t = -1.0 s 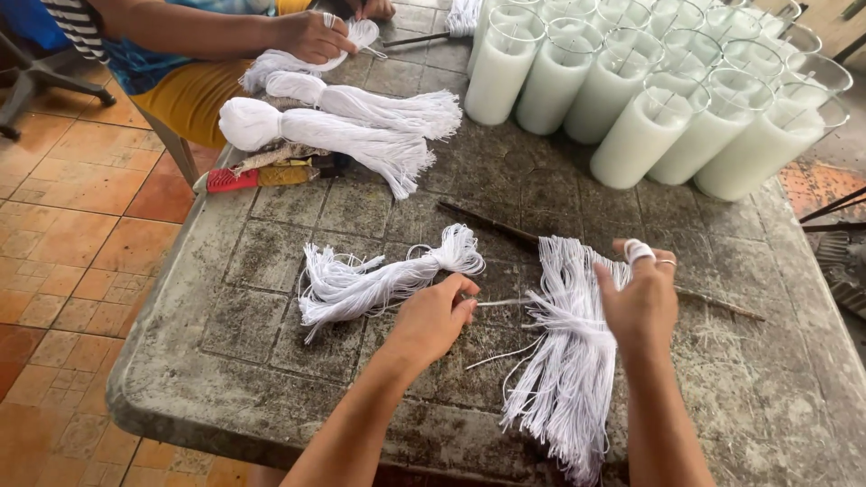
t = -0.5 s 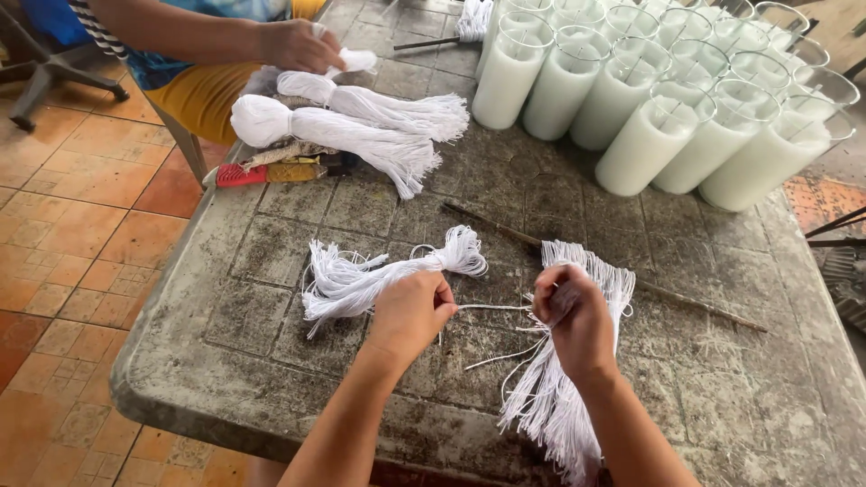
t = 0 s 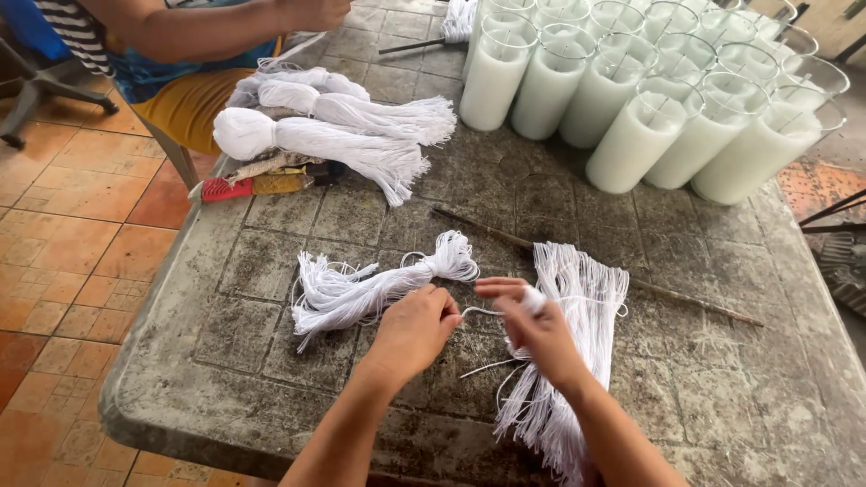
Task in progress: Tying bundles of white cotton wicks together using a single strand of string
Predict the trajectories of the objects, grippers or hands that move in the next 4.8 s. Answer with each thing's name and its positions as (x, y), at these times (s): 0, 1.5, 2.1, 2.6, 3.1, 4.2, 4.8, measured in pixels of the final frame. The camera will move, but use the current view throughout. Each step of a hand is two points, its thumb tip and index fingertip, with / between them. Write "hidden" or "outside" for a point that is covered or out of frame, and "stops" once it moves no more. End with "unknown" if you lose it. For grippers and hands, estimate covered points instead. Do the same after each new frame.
single white string strand: (479, 311) (468, 321) (482, 309) (498, 288) (506, 288) (499, 307) (500, 311)
left hand: (455, 324)/(446, 324) (468, 305)/(471, 296) (482, 298)/(481, 305) (481, 297)/(476, 305) (497, 304)/(496, 302) (492, 314)/(487, 326) (488, 316)/(480, 330)
right hand: (507, 299)/(483, 310) (467, 323)/(468, 316) (482, 320)/(475, 318) (493, 310)/(492, 305) (510, 296)/(492, 296) (506, 303)/(494, 302) (506, 298)/(504, 303)

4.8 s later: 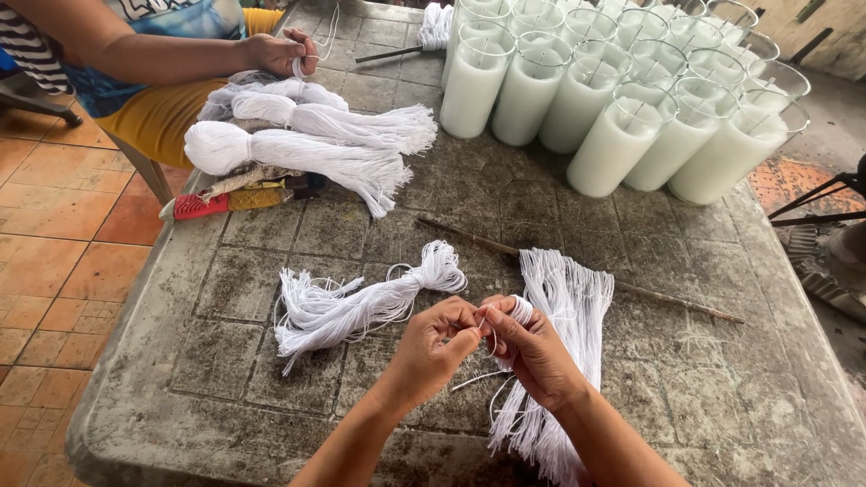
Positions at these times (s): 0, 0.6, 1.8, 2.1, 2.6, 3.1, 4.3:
single white string strand: (484, 326) (497, 263) (479, 331) (524, 345) (492, 319) (481, 322) (494, 326)
looped bunch of white cotton wicks: (530, 371) (567, 343) (531, 381) (541, 379) (526, 378) stops
left hand: (473, 333)/(465, 348) (362, 266)/(373, 286) (475, 326)/(469, 320) (511, 365)/(515, 353) (488, 333)/(484, 317) (463, 333)/(465, 329) (481, 321)/(479, 326)
right hand: (490, 312)/(489, 317) (653, 257)/(645, 256) (488, 338)/(486, 326) (521, 332)/(519, 325) (507, 336)/(506, 330) (505, 323)/(504, 326) (509, 314)/(509, 336)

